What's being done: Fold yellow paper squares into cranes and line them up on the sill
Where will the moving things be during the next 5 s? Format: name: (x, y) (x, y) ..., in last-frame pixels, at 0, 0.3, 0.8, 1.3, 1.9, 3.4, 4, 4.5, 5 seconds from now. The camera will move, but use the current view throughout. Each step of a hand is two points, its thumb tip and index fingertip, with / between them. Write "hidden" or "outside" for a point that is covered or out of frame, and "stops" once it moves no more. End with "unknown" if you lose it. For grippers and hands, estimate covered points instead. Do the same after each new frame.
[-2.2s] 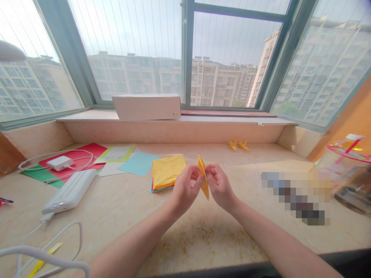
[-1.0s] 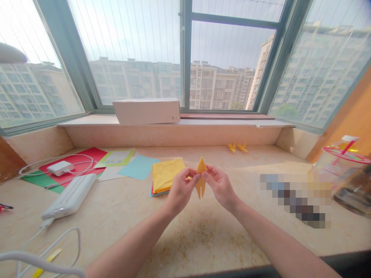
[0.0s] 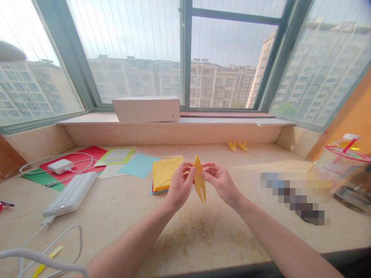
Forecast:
partly folded yellow paper crane: (199, 178) (200, 171) (202, 170) (202, 169) (203, 168) (208, 164) (209, 168) (202, 181) (201, 174)
left hand: (199, 169)/(197, 169) (202, 173)/(196, 165) (202, 173)/(197, 165) (203, 174)/(202, 171) (201, 173)/(203, 169) (205, 178)/(204, 176) (206, 176)/(205, 180) (200, 169)/(199, 167) (200, 171)/(203, 169)
right hand: (203, 173)/(203, 167) (204, 171)/(205, 166) (205, 169)/(203, 167) (206, 170)/(203, 169) (206, 172)/(204, 169) (207, 167)/(205, 167) (206, 169)/(204, 172) (205, 179)/(197, 176) (203, 181)/(196, 178)

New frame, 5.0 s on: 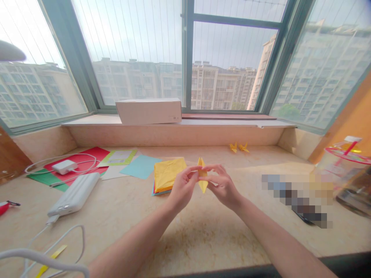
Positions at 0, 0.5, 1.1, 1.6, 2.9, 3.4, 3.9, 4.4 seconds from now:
partly folded yellow paper crane: (202, 175) (204, 167) (199, 168) (199, 171) (200, 172) (198, 174) (198, 176) (199, 169)
right hand: (204, 182)/(197, 180) (205, 174)/(204, 176) (203, 176)/(202, 172) (202, 177)/(203, 175) (202, 177)/(204, 176) (201, 179)/(202, 179) (201, 181)/(202, 179) (203, 176)/(205, 169)

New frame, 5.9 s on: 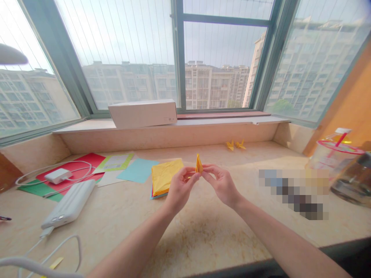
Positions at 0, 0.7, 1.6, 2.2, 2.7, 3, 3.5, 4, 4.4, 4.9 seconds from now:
partly folded yellow paper crane: (199, 164) (201, 164) (201, 166) (199, 167) (201, 170) (201, 170) (201, 169) (201, 167) (200, 170) (198, 175)
right hand: (202, 173)/(199, 172) (203, 171)/(204, 168) (204, 171)/(206, 164) (203, 175)/(202, 171) (206, 175)/(205, 175) (207, 174)/(204, 176) (204, 173)/(208, 164) (205, 173)/(205, 160) (204, 174)/(203, 171) (204, 176)/(200, 172)

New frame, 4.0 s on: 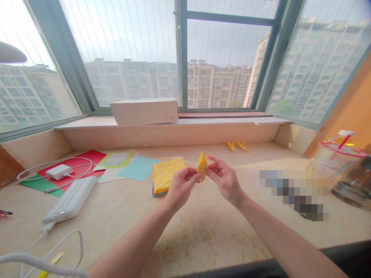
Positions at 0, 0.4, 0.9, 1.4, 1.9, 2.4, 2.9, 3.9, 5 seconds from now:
partly folded yellow paper crane: (202, 166) (201, 169) stops
left hand: (203, 174)/(202, 175) (200, 170)/(201, 168) (197, 169)/(198, 168) (203, 175)/(201, 175) (201, 172)/(195, 163) (204, 174)/(200, 172) (203, 175)/(199, 175) (201, 172)/(199, 173) (199, 171)/(192, 165)
right hand: (206, 172)/(207, 159) (205, 173)/(204, 171) (205, 175)/(201, 171) (207, 171)/(204, 171) (206, 172)/(205, 164) (205, 168)/(202, 169) (202, 169)/(199, 166) (208, 166)/(204, 164) (202, 172)/(202, 173)

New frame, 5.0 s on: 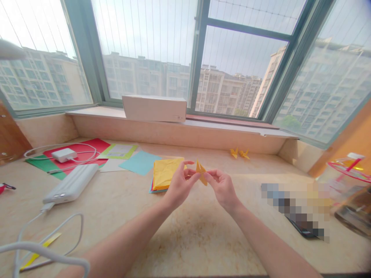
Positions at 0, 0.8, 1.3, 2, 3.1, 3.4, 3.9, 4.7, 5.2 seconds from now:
partly folded yellow paper crane: (202, 173) (202, 173) (204, 174) (202, 180) (198, 180) (203, 180) stops
left hand: (201, 173)/(194, 166) (206, 178)/(203, 174) (207, 180)/(208, 173) (207, 180)/(205, 179) (201, 172)/(200, 178) (203, 173)/(204, 180) (206, 176)/(206, 182) stops
right hand: (204, 174)/(203, 175) (205, 174)/(202, 171) (207, 174)/(207, 168) (206, 178)/(207, 174) (204, 179)/(202, 180) (207, 174)/(205, 177) (207, 174)/(205, 178) stops

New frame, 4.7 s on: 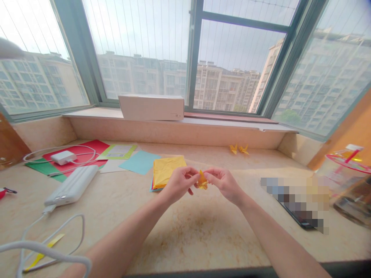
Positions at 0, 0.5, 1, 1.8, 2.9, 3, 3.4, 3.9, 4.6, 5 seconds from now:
partly folded yellow paper crane: (202, 179) (205, 179) (204, 180) (202, 182) (198, 171) (198, 171) (199, 170) stops
right hand: (204, 175)/(201, 178) (205, 173)/(203, 177) (205, 174)/(202, 178) (203, 176)/(201, 179) (206, 177)/(200, 175) (206, 177)/(200, 175) (202, 176)/(201, 169) (202, 174)/(202, 174) (206, 172)/(204, 169) (207, 174)/(205, 172)

